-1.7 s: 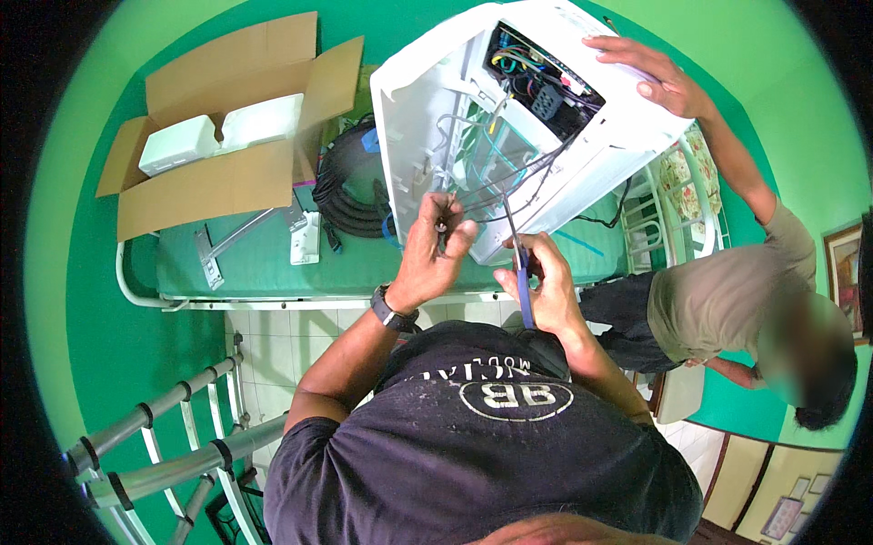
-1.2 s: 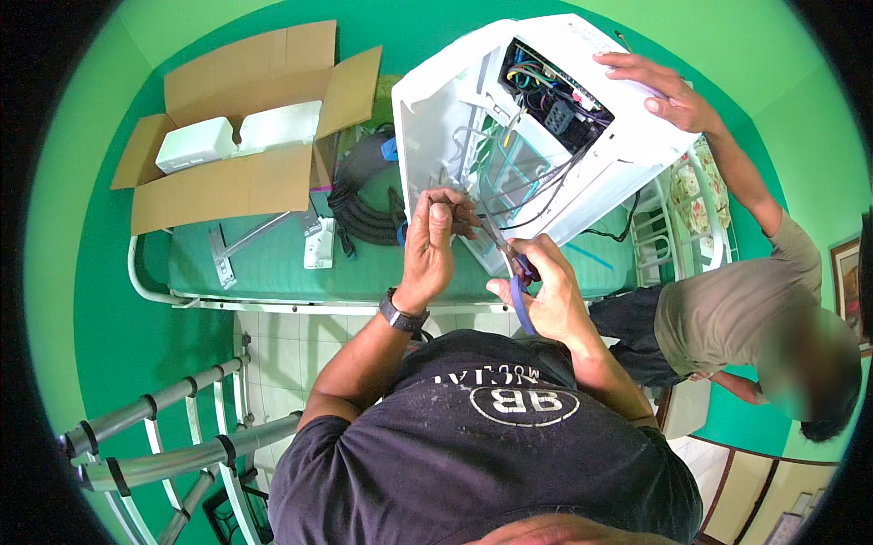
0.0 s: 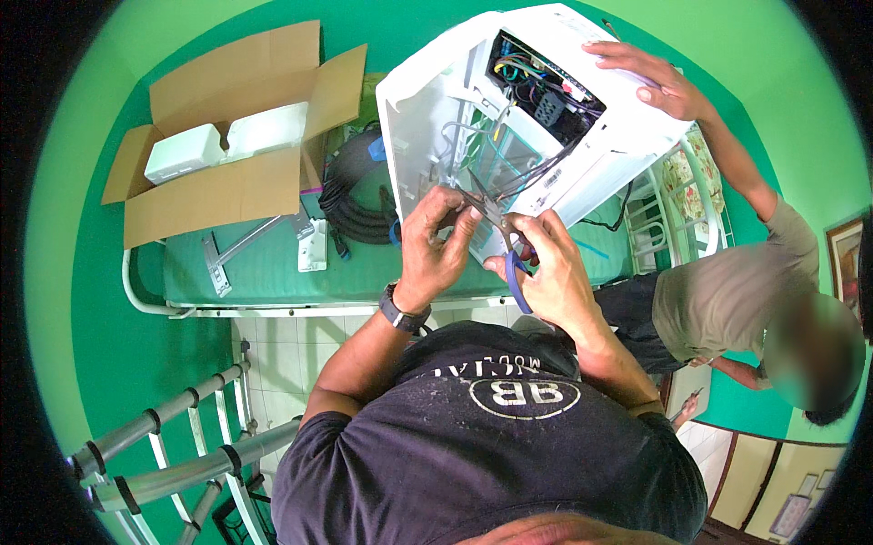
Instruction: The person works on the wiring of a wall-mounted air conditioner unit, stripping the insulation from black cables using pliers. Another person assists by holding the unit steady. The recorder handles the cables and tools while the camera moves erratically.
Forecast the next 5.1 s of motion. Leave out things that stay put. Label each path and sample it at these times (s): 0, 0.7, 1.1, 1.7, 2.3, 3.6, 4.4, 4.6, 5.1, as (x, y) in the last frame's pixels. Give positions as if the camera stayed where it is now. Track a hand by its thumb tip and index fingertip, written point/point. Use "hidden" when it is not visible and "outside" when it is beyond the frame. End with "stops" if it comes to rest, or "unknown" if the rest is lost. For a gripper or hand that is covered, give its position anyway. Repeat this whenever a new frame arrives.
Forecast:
blue-handled scissors: (506, 240) (517, 259) (517, 260) (524, 274) (528, 268) (529, 256) (520, 250) (522, 256) (526, 266)
left hand: (476, 210)/(469, 211) (488, 232)/(486, 230) (494, 237)/(490, 235) (496, 241)/(494, 237) (496, 243)/(495, 237) (519, 247)/(495, 237) (478, 218)/(466, 223) (476, 218)/(474, 224) (502, 249)/(483, 237)
right hand: (490, 265)/(511, 223) (497, 284)/(520, 243) (500, 284)/(520, 244) (501, 292)/(517, 263) (510, 287)/(520, 259) (525, 268)/(524, 244) (500, 275)/(509, 236) (503, 281)/(507, 241) (514, 282)/(526, 247)

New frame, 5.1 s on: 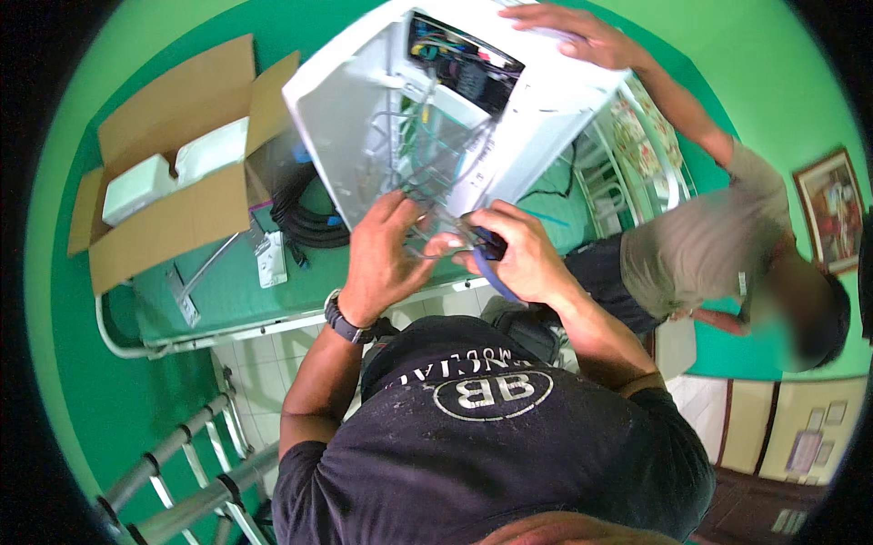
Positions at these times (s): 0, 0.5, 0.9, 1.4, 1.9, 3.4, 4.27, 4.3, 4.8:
blue-handled scissors: (472, 244) (466, 279) (471, 248) (471, 233) (472, 233) (520, 224) (451, 239) (451, 236) (473, 227)
bunch of thin black wires: (436, 166) (432, 178) (456, 175) (455, 167) (461, 165) (465, 164) (441, 179) (440, 179) (453, 163)
left hand: (444, 230)/(421, 220) (427, 214)/(404, 226) (422, 210)/(415, 210) (429, 215)/(423, 217) (448, 205)/(411, 226) (467, 223)/(427, 221) (390, 197)/(390, 189) (392, 199)/(391, 190) (433, 212)/(435, 201)
right hand: (462, 261)/(469, 224) (444, 280)/(459, 253) (455, 274)/(464, 232) (457, 260)/(464, 216) (453, 260)/(467, 230) (489, 234)/(503, 220) (439, 274)/(452, 227) (438, 271)/(452, 225) (463, 263)/(474, 211)

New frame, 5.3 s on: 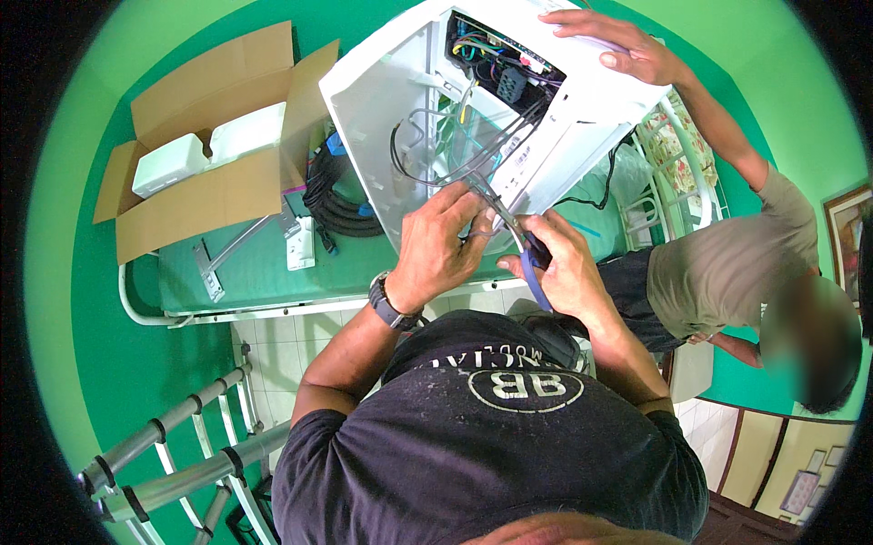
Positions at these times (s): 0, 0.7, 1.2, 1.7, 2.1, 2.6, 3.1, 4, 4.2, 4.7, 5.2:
blue-handled scissors: (518, 238) (519, 251) (518, 254) (526, 267) (524, 238) (564, 246) (532, 246) (546, 215) (539, 256) (537, 262) (516, 263)
bunch of thin black wires: (480, 159) (476, 163) (477, 161) (465, 160) (473, 154) (480, 149) (475, 144) (464, 143) (461, 150) (455, 142) (468, 157)
left hand: (485, 217)/(478, 213) (488, 225)/(480, 225) (486, 230)/(482, 228) (491, 242)/(492, 232) (509, 233)/(496, 227) (508, 243)/(483, 238) (486, 216)/(475, 198) (497, 243)/(500, 231) (492, 230)/(495, 220) (502, 239)/(500, 231) (482, 232)/(480, 226)
right hand: (502, 267)/(518, 224) (497, 274)/(517, 237) (495, 273)/(516, 243) (506, 284)/(521, 259) (513, 245)/(521, 220) (538, 232)/(546, 227) (509, 267)/(516, 228) (509, 249)/(526, 204) (523, 282)/(537, 239) (518, 288)/(532, 246) (493, 284)/(514, 249)

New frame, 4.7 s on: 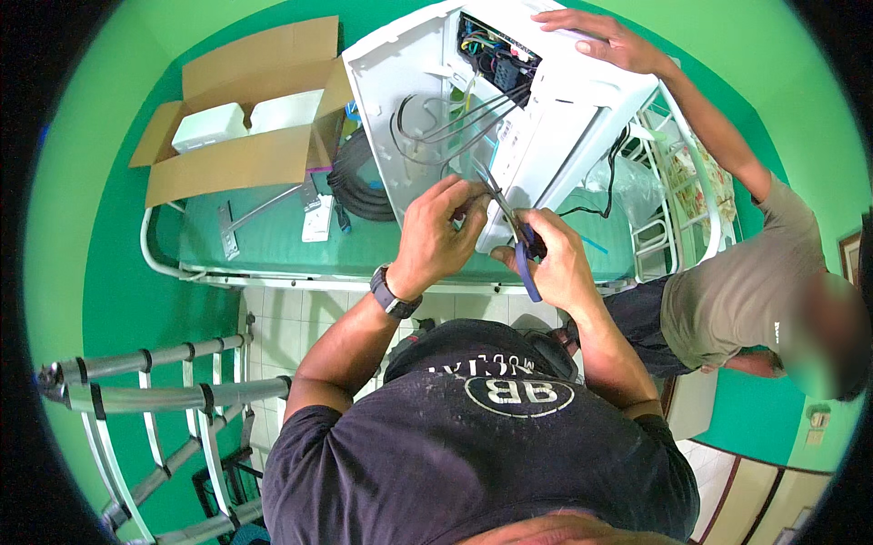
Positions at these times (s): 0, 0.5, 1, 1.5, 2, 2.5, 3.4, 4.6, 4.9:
blue-handled scissors: (517, 234) (498, 235) (503, 237) (524, 256) (515, 245) (544, 241) (558, 267) (551, 236) (495, 299)
long black twisted cable: (606, 213) (606, 213) (606, 213) (606, 213) (606, 213) (606, 213) (606, 213) (586, 217) (584, 248)
left hand: (482, 204)/(481, 196) (467, 199)/(466, 193) (474, 207)/(472, 204) (487, 232)/(489, 225) (513, 238)/(487, 225) (487, 226)/(451, 231) (451, 264)/(451, 267) (489, 219)/(489, 225) (449, 206)/(460, 212)
right hand: (496, 257)/(514, 220) (474, 251)/(498, 222) (484, 252)/(504, 229) (505, 272)/(518, 257) (503, 256)/(511, 227) (528, 227)/(535, 218) (548, 261)/(557, 263) (530, 250)/(534, 238) (488, 311)/(467, 292)

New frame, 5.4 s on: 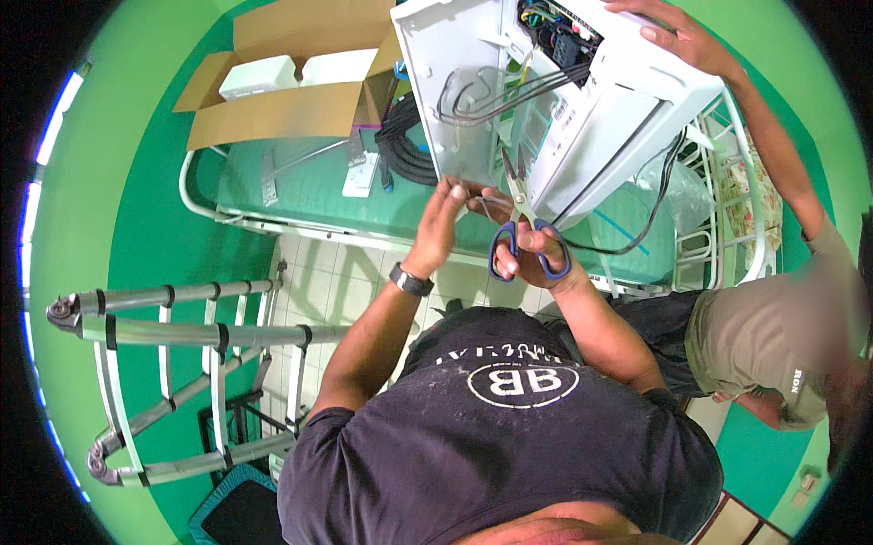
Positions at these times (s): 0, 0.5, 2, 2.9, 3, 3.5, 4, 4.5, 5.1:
blue-handled scissors: (524, 221) (569, 196) (545, 246) (539, 253) (542, 260) (552, 266) (543, 246) (574, 214) (551, 247)
long black twisted cable: (621, 251) (622, 266) (633, 253) (629, 249) (614, 225) (607, 210) (634, 230) (636, 239) (635, 248)
left hand: (460, 186)/(474, 190) (500, 198)/(502, 192) (525, 213)/(523, 214) (519, 219)/(511, 229) (518, 225)/(509, 227) (523, 235)/(521, 229) (533, 244)/(520, 234) (518, 231)/(486, 245) (518, 231)/(493, 238)
right hand: (531, 236)/(487, 200) (536, 191)/(542, 182) (531, 266)/(544, 223) (525, 265)/(534, 229) (527, 272)/(535, 241) (541, 277)/(547, 262) (543, 253)/(538, 227) (546, 235)/(553, 215) (527, 257)/(537, 228)

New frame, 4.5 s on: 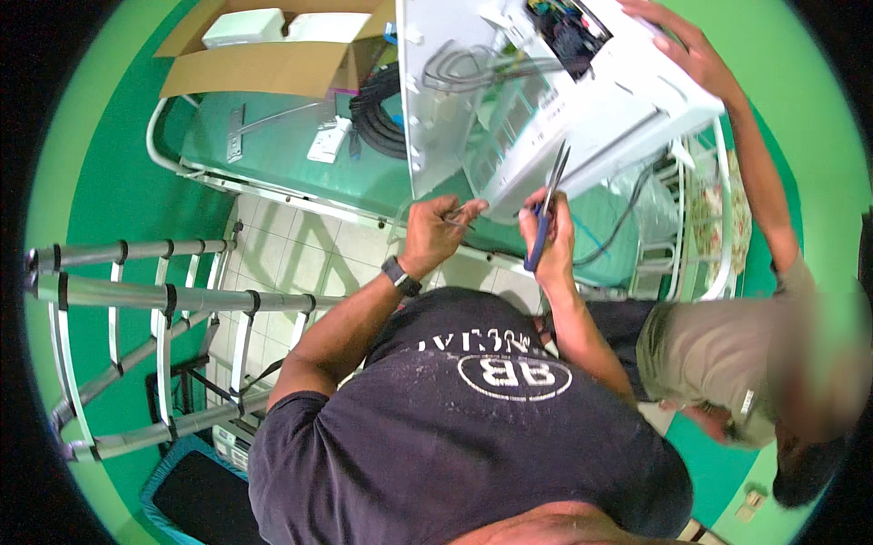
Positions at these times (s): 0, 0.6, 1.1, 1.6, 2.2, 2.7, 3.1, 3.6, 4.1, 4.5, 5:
blue-handled scissors: (547, 207) (520, 237) (529, 210) (517, 246) (508, 239) (508, 236) (507, 238) (507, 243) (514, 245) (515, 231) (510, 239)
long black twisted cable: (607, 243) (604, 251) (605, 232) (598, 235) (598, 230) (599, 231) (599, 232) (599, 232) (593, 218) (613, 250) (607, 242)
left hand: (486, 216)/(451, 226) (487, 216)/(460, 219) (498, 225)/(494, 223) (490, 200)/(490, 193) (490, 202)/(488, 202) (491, 201)/(488, 200) (489, 201)/(485, 204) (487, 207)/(484, 206) (491, 213)/(488, 209) (497, 208)/(485, 213) (506, 221)/(473, 220)
right hand: (514, 224)/(524, 205) (494, 244)/(508, 216) (513, 220)/(523, 203) (499, 263)/(513, 236) (492, 250)/(512, 218) (489, 248)/(510, 216) (487, 249)/(509, 218) (486, 252)/(508, 224) (495, 257)/(510, 233) (508, 242)/(511, 214) (505, 244)/(514, 219)

